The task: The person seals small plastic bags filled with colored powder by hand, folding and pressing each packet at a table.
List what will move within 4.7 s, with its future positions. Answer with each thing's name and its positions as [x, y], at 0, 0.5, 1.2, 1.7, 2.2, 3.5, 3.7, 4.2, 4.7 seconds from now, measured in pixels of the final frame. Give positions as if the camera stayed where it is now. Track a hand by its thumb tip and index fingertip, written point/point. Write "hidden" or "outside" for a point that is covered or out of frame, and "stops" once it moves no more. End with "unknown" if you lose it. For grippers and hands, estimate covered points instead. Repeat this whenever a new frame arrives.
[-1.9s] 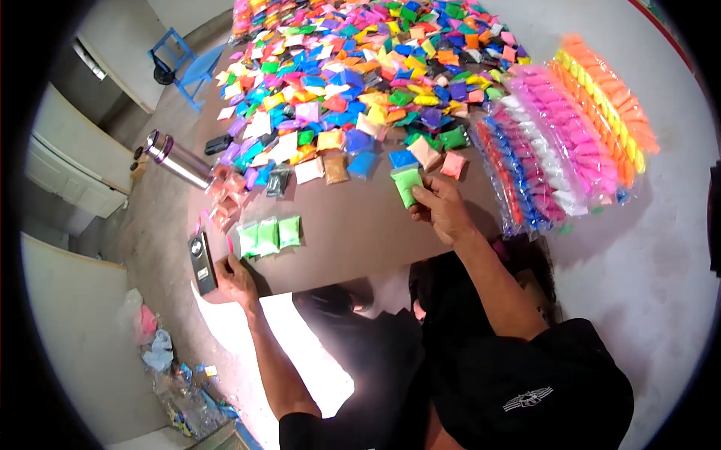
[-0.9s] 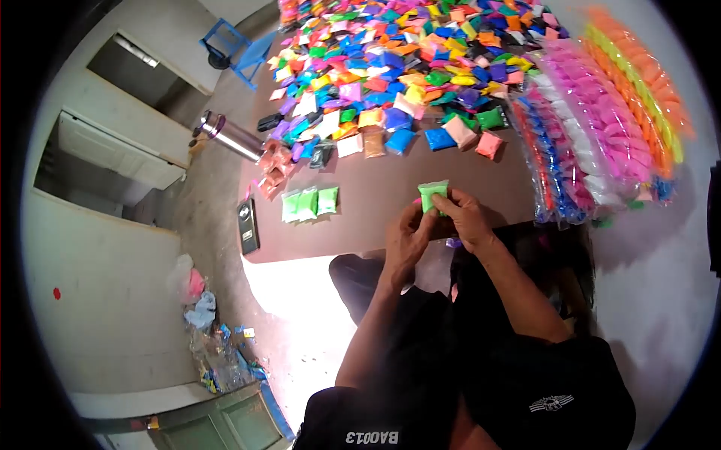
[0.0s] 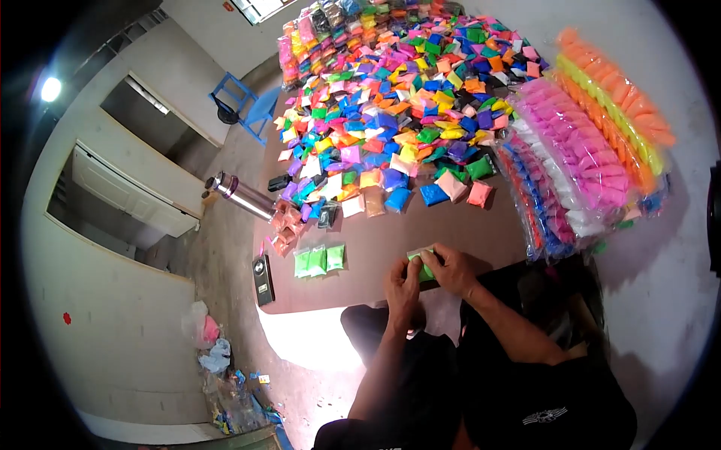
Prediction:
left hand: [417, 258]/[415, 273] [410, 252]/[414, 263] [422, 256]/[428, 261] [422, 258]/[429, 260] [419, 260]/[426, 264] [422, 258]/[425, 260] [417, 259]/[425, 259] [420, 259]/[428, 263] [425, 262]/[429, 265]

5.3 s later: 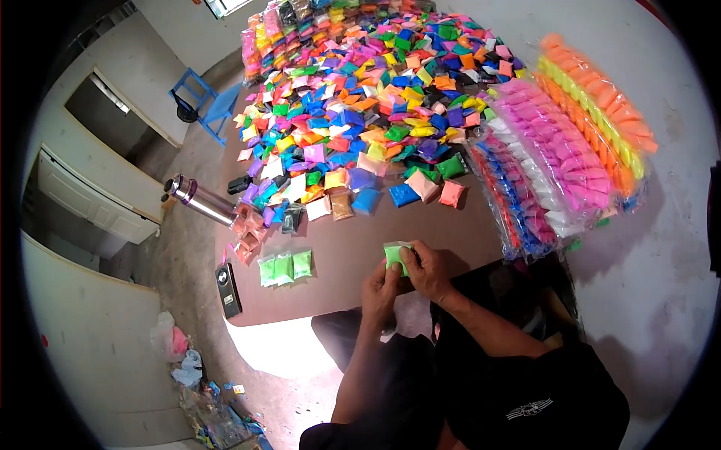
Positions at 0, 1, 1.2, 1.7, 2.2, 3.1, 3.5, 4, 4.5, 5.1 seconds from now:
small bag of green powder: [397, 258] [398, 266] [400, 268] [414, 317] [415, 341] [419, 336] [418, 336] [419, 340] [417, 342] [417, 345]
left hand: [396, 267]/[404, 269] [392, 259]/[397, 261] [393, 262]/[396, 265] [405, 313]/[408, 314] [407, 333]/[410, 337] [420, 333]/[419, 337] [417, 341]/[419, 349] [422, 346]/[422, 352] [413, 344]/[415, 347] [412, 344]/[415, 347]
right hand: [405, 250]/[405, 252] [403, 256]/[403, 256] [406, 257]/[406, 255] [417, 307]/[417, 312] [414, 328]/[414, 331] [423, 323]/[422, 331] [423, 325]/[419, 333] [423, 331]/[421, 337] [418, 338]/[416, 340] [418, 340]/[416, 338]

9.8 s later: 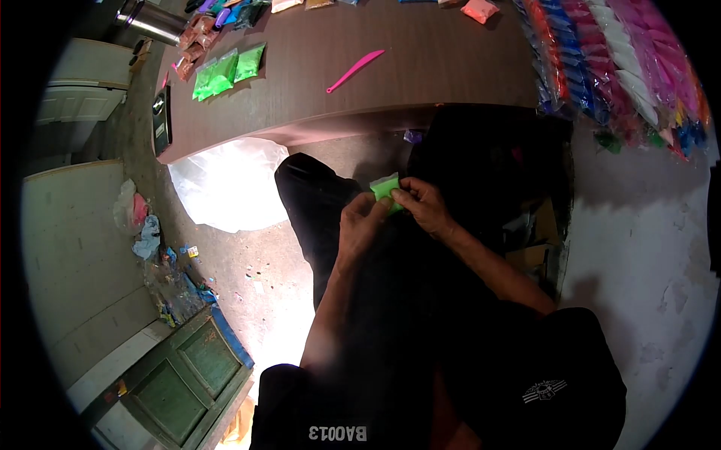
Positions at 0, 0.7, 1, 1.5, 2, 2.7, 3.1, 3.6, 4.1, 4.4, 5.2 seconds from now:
small bag of green powder: [386, 191] [390, 201] [390, 202] [387, 202] [384, 195] [386, 187] [386, 186] [388, 192] [389, 200] [388, 202] [449, 142]
left hand: [387, 200]/[388, 201] [383, 196]/[386, 202] [383, 197]/[386, 199] [378, 194]/[383, 196] [382, 197]/[383, 197] [390, 200]/[388, 196] [382, 197]/[383, 194] [380, 196]/[384, 195] [383, 194]/[387, 194] [384, 194]/[389, 195] [356, 80]/[343, 67]
right hand: [393, 192]/[388, 189] [391, 196]/[390, 192] [394, 193]/[391, 192] [390, 197]/[387, 195] [389, 196]/[388, 189] [394, 190]/[391, 188] [393, 187]/[391, 192] [394, 188]/[394, 195] [393, 192]/[390, 191] [390, 196]/[389, 191] [464, 147]/[454, 129]

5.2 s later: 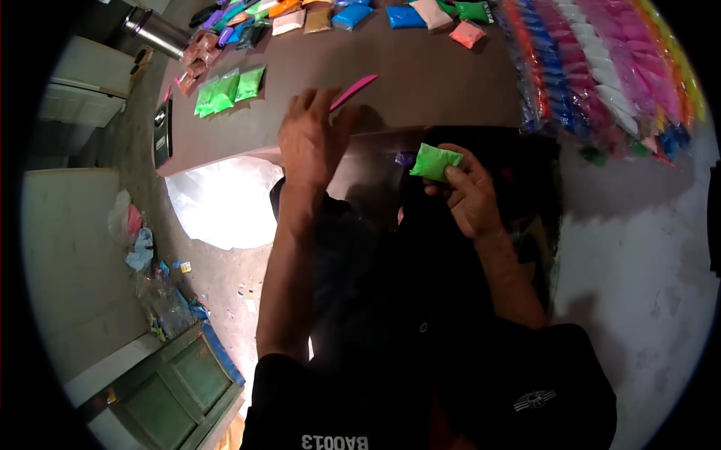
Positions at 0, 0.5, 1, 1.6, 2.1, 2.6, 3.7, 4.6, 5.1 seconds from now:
small bag of green powder: [436, 163] [436, 171] [435, 170] [433, 180] [430, 180] [437, 162] [436, 183] [419, 100] [415, 105]
pink plastic knife: [350, 93] [379, 131] [389, 169] [403, 175] [391, 174] [395, 164] [404, 176] [376, 154] [380, 129]
left hand: [349, 105]/[338, 92] [369, 143]/[367, 143] [385, 179]/[382, 178] [396, 192]/[392, 193] [392, 192]/[387, 189] [383, 171]/[384, 164] [401, 180]/[401, 174] [378, 160]/[376, 150] [384, 123]/[382, 116]
right hand: [450, 167]/[440, 150] [439, 177]/[437, 160] [433, 176]/[440, 165] [425, 186]/[434, 173] [426, 187]/[434, 176] [435, 165]/[440, 151] [427, 189]/[430, 180] [419, 114]/[415, 93] [416, 124]/[420, 108]

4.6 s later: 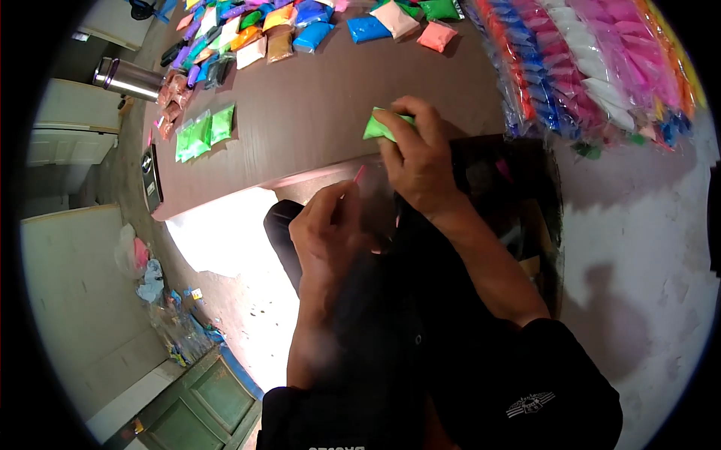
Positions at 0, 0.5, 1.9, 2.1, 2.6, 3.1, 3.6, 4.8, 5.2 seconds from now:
small bag of green powder: [386, 125] [384, 129] [393, 123] [392, 127] [386, 124] [385, 125] [382, 125] [386, 149] [387, 151]
pink plastic knife: [354, 182] [356, 150] hidden [375, 111] [361, 112] [357, 113] [352, 116] [370, 141] [370, 134]
left hand: [352, 195]/[348, 186] [354, 154]/[351, 147] [377, 122]/[376, 123] [367, 115]/[364, 115] [355, 119]/[353, 116] [352, 121]/[350, 118] [345, 122]/[342, 120] [361, 149]/[359, 148] [363, 144]/[360, 145]
right hand: [389, 138]/[380, 119] [389, 148]/[389, 133] [393, 145]/[391, 130] [392, 146]/[390, 131] [394, 142]/[394, 132] [392, 142]/[392, 133] [390, 142]/[391, 133] [397, 163]/[395, 151] [401, 166]/[397, 156]

